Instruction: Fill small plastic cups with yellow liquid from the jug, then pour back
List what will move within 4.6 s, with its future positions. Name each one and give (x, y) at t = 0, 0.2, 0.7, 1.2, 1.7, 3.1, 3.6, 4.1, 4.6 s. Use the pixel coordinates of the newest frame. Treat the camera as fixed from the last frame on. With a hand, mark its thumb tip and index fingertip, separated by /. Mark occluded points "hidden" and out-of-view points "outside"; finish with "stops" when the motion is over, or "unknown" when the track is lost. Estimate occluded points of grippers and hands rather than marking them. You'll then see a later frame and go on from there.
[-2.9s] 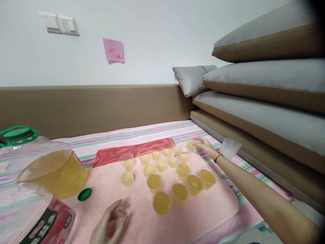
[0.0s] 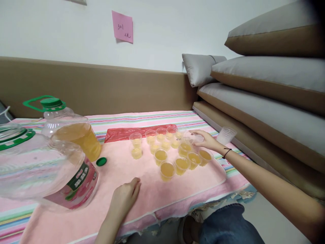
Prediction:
small clear plastic cup: (196, 138) (195, 135) (197, 133) (190, 132) (190, 134) (237, 124) (227, 129) (227, 132) (227, 133)
right hand: (194, 143)/(189, 133) (193, 139)/(191, 129) (196, 136)/(192, 126) (195, 133)/(185, 128) (197, 131)/(186, 131) (233, 123)/(242, 119) (229, 127)/(237, 122) (230, 126)/(232, 124) (196, 140)/(194, 131)

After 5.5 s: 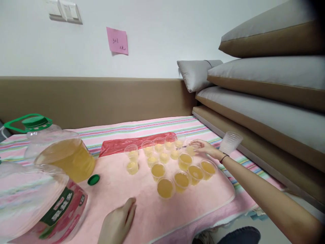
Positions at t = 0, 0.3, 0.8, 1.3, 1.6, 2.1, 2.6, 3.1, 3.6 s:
small clear plastic cup: (191, 148) (191, 146) (184, 145) (181, 145) (181, 145) (180, 145) (178, 145) (181, 146) (187, 145)
right hand: (194, 150)/(190, 143) (192, 148)/(187, 139) (188, 149)/(182, 139) (187, 148)/(181, 140) (186, 148)/(179, 140) (185, 148)/(174, 142) (184, 145)/(173, 145) (189, 144)/(177, 144) (190, 147)/(181, 143)

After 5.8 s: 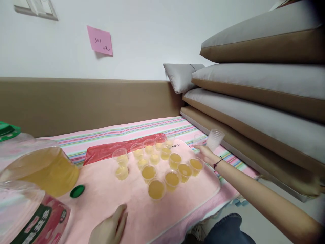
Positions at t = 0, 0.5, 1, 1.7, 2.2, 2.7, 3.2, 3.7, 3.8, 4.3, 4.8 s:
small clear plastic cup: (166, 152) (166, 153) (166, 153) (166, 153) (165, 152) (166, 151) (170, 144) (185, 148) (185, 150) (184, 148) (182, 147)

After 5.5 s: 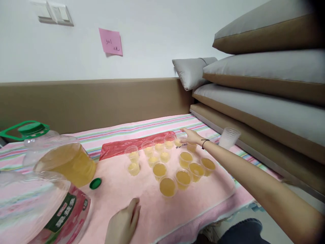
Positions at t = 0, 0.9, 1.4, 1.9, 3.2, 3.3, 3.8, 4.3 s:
small clear plastic cup: (182, 137) (195, 126) (210, 141) (202, 138) (198, 138) (198, 138) (197, 138) (195, 140)
right hand: (182, 142)/(180, 130) (194, 123)/(204, 111) (204, 139)/(214, 122) (200, 142)/(204, 121) (197, 142)/(193, 124) (198, 142)/(192, 124) (198, 142)/(187, 128) (197, 140)/(182, 137)

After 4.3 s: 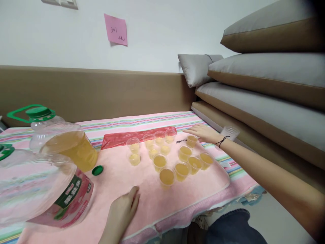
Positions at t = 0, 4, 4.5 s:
small clear plastic cup: (195, 135) (212, 134) (212, 134)
right hand: (197, 136)/(182, 132) (205, 129)/(202, 123) (172, 140)/(167, 129)

